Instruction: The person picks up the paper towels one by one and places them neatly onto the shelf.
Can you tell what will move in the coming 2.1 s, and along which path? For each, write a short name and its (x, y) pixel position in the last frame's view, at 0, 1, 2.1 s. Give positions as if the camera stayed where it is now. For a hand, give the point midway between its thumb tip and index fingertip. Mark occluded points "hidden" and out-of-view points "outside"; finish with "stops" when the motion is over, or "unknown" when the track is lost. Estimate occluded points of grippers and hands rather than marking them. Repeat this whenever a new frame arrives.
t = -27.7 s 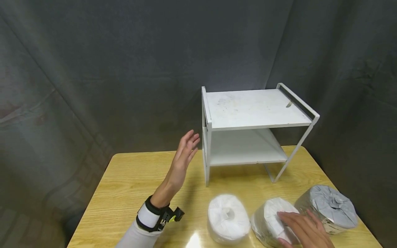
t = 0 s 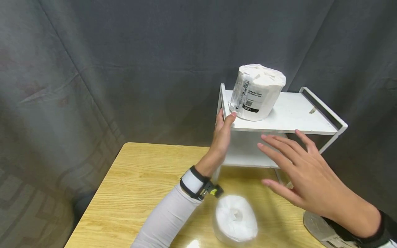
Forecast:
right hand: (264, 163) (258, 181) (252, 201)

